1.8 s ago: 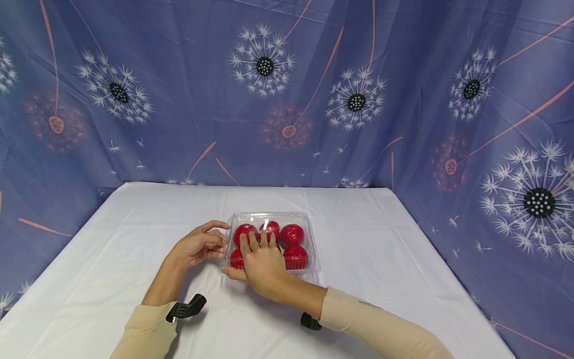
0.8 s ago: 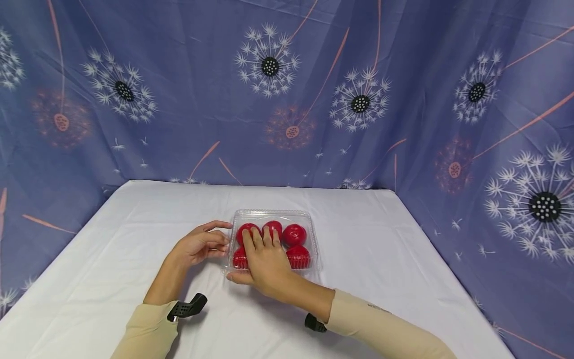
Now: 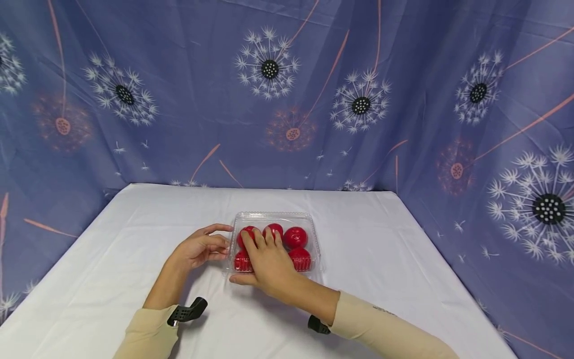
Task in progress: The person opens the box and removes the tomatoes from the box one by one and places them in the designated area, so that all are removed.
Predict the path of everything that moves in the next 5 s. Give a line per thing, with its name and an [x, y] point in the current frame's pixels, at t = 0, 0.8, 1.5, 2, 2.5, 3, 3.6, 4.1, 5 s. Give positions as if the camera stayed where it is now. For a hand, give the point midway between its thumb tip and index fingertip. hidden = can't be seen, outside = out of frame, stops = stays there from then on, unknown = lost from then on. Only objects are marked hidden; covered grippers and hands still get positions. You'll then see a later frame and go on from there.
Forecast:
clear plastic clamshell box: [274, 244] [273, 244] [274, 243] [274, 242] [273, 239] [273, 234] stops
right hand: [235, 257] [242, 253] [247, 257] [252, 249] [277, 226] [303, 193] [313, 189] [316, 192] [314, 203]

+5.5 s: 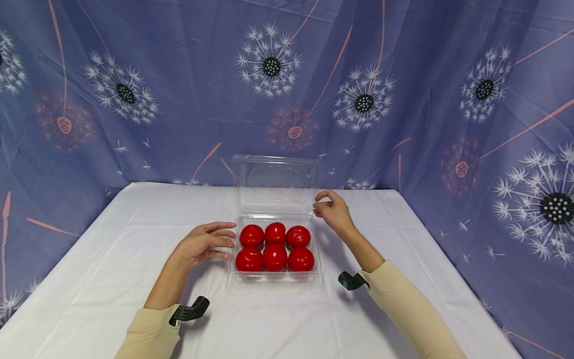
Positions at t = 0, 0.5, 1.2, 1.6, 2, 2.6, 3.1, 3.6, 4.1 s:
right hand: [316, 203] [315, 201] [314, 202] [313, 205] [312, 208] [312, 208] [315, 206] [316, 202] [299, 201]

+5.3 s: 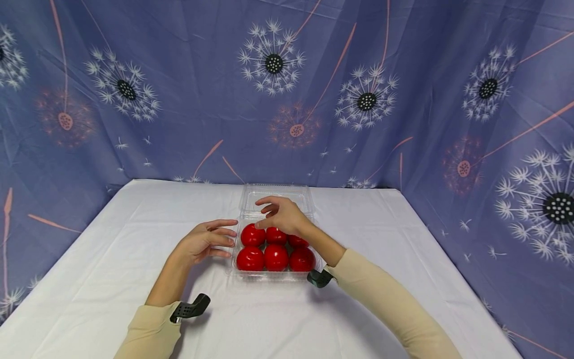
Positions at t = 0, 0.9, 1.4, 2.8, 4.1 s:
red tomato: [253, 235] [253, 235] [252, 235] [252, 235] [270, 208]
right hand: [253, 216] [248, 230] [248, 235] [249, 238] [269, 209]

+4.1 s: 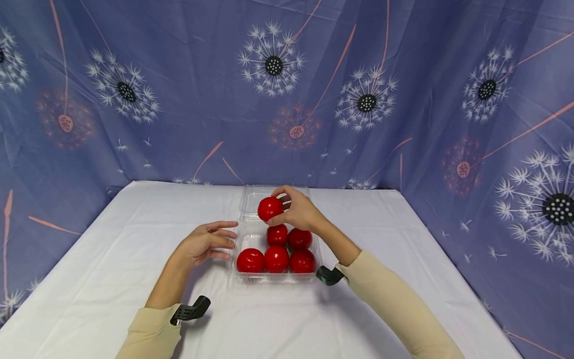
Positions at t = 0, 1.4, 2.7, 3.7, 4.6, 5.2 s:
red tomato: [270, 209] [302, 205] [314, 204] [329, 203] [333, 210] [334, 212]
right hand: [269, 210] [300, 204] [309, 203] [329, 202] [334, 208] [337, 209]

